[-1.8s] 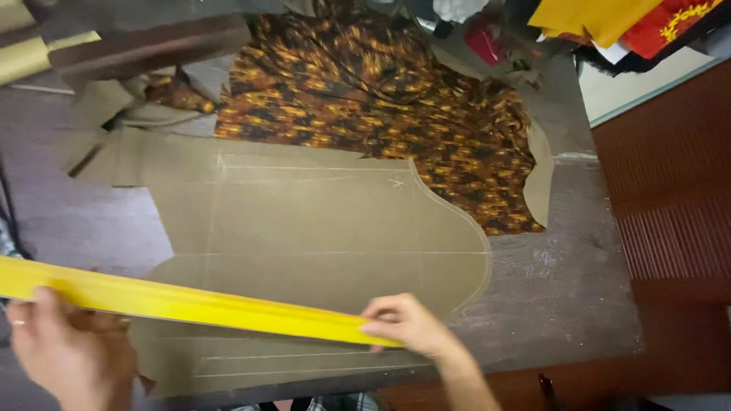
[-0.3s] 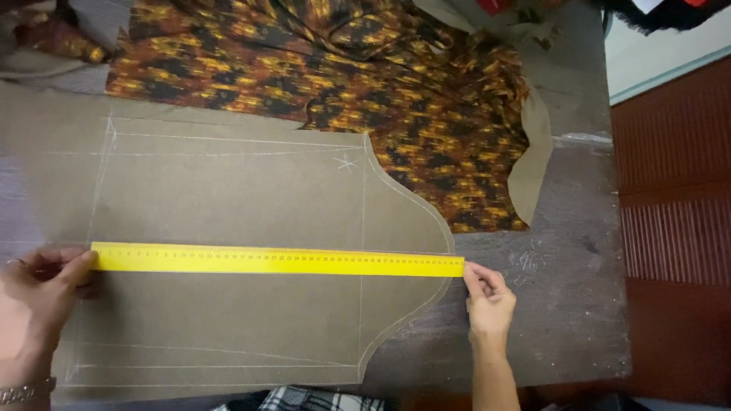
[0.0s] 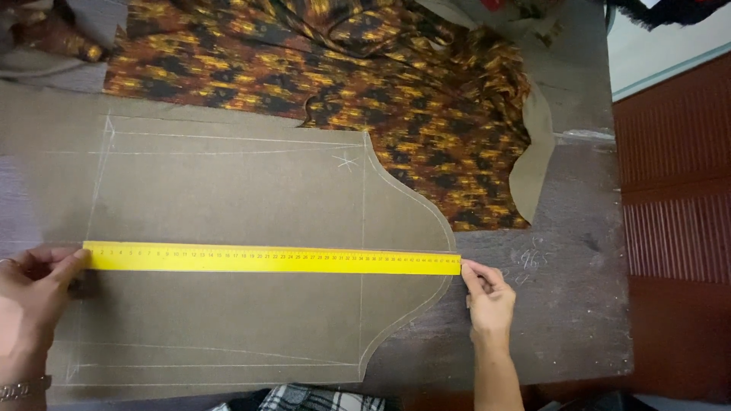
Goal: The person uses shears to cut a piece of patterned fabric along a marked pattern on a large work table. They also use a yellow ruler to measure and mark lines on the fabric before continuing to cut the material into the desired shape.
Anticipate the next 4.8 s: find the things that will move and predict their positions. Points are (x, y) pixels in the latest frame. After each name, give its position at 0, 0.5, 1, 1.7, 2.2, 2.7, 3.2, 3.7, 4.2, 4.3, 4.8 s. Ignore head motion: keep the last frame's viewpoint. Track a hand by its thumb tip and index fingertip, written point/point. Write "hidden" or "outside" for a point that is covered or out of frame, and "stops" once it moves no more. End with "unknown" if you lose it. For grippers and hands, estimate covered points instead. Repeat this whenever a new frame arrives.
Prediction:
yellow ruler: (274, 260) (274, 260) (290, 257) (296, 258) (275, 257) (278, 258) (298, 258) (298, 260) (278, 259) stops
left hand: (86, 249)/(81, 257) (87, 250)/(81, 252) (90, 258)/(85, 256) (98, 258)/(89, 257) (90, 249)/(83, 256) (88, 255)/(83, 261) (96, 273)/(87, 262) (117, 287)/(101, 264) (115, 283)/(106, 264) (113, 283)/(106, 262) (93, 266)/(87, 257)

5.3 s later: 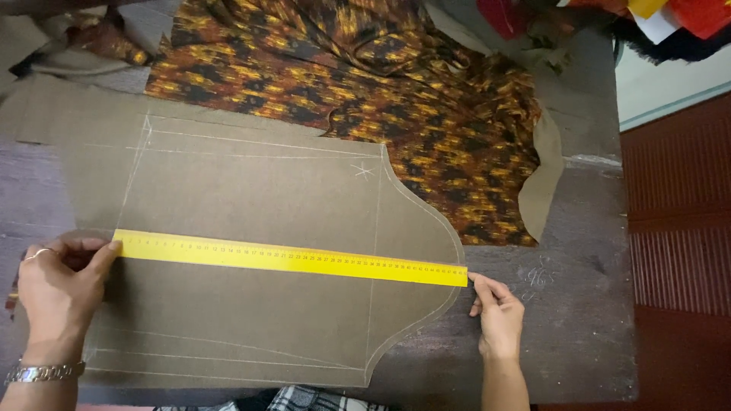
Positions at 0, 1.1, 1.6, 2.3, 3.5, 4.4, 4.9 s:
left hand: (114, 245)/(107, 248) (115, 245)/(105, 250) (112, 246)/(105, 248) (103, 246)/(99, 254) (108, 246)/(105, 253) (136, 273)/(126, 257) (161, 282)/(137, 258)

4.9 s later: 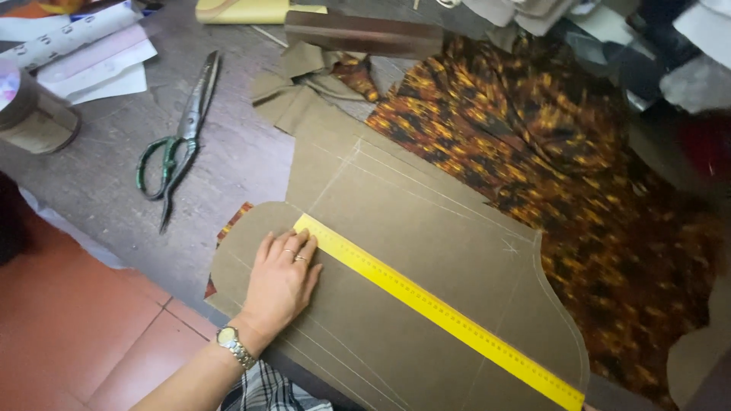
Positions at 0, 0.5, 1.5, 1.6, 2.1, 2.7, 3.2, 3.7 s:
yellow ruler: (432, 311) (376, 282) (378, 282) (380, 281) (383, 287) (415, 295) stops
green-handled tailor's shears: (185, 139) (185, 139) (162, 149) (160, 149) (391, 252) outside outside outside
left hand: (322, 269)/(315, 242) (340, 284)/(314, 242) (147, 199)/(144, 194) (152, 211)/(146, 219) (341, 341)/(345, 326) (389, 300)/(388, 291) (321, 272)/(321, 240) (317, 271)/(318, 240)

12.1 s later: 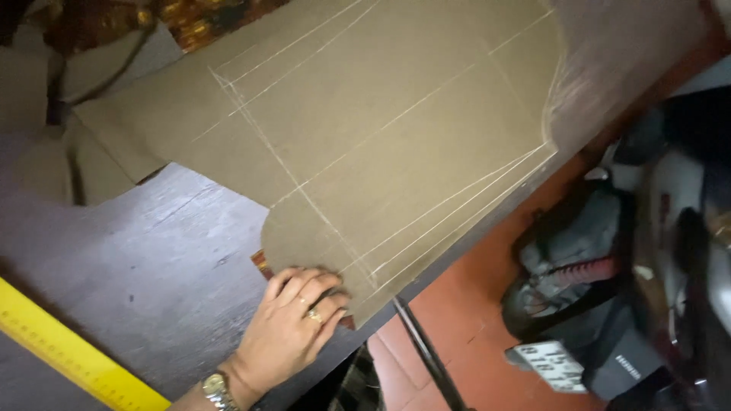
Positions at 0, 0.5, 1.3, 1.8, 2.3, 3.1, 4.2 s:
green-handled tailor's shears: hidden (598, 235) (643, 117) (623, 121) (608, 117) (591, 127) (616, 112)
left hand: (343, 311)/(347, 298) (335, 292)/(341, 269) (558, 146)/(565, 115) (554, 146)/(567, 117) (555, 145)/(569, 116) (549, 146)/(566, 117) (546, 177)/(547, 179)

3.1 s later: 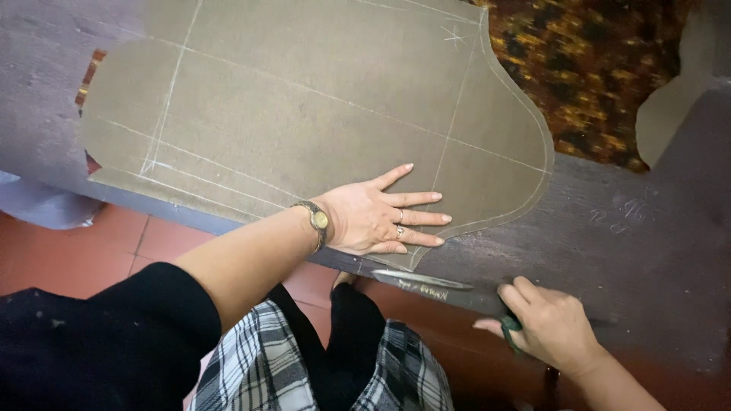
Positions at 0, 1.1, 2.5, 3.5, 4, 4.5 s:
green-handled tailor's shears: (477, 299) (499, 303) (493, 298) (475, 294) (477, 290) (455, 281)
left hand: (404, 252)/(442, 246) (363, 264)/(370, 273) (386, 265)/(389, 276) (395, 271)/(398, 278) (393, 271)/(397, 279) (391, 278)/(397, 281)
right hand: (477, 331)/(515, 309) (526, 313)/(516, 300) (514, 312)/(511, 301) (496, 313)/(495, 293) (495, 305)/(490, 311) (456, 293)/(458, 289)

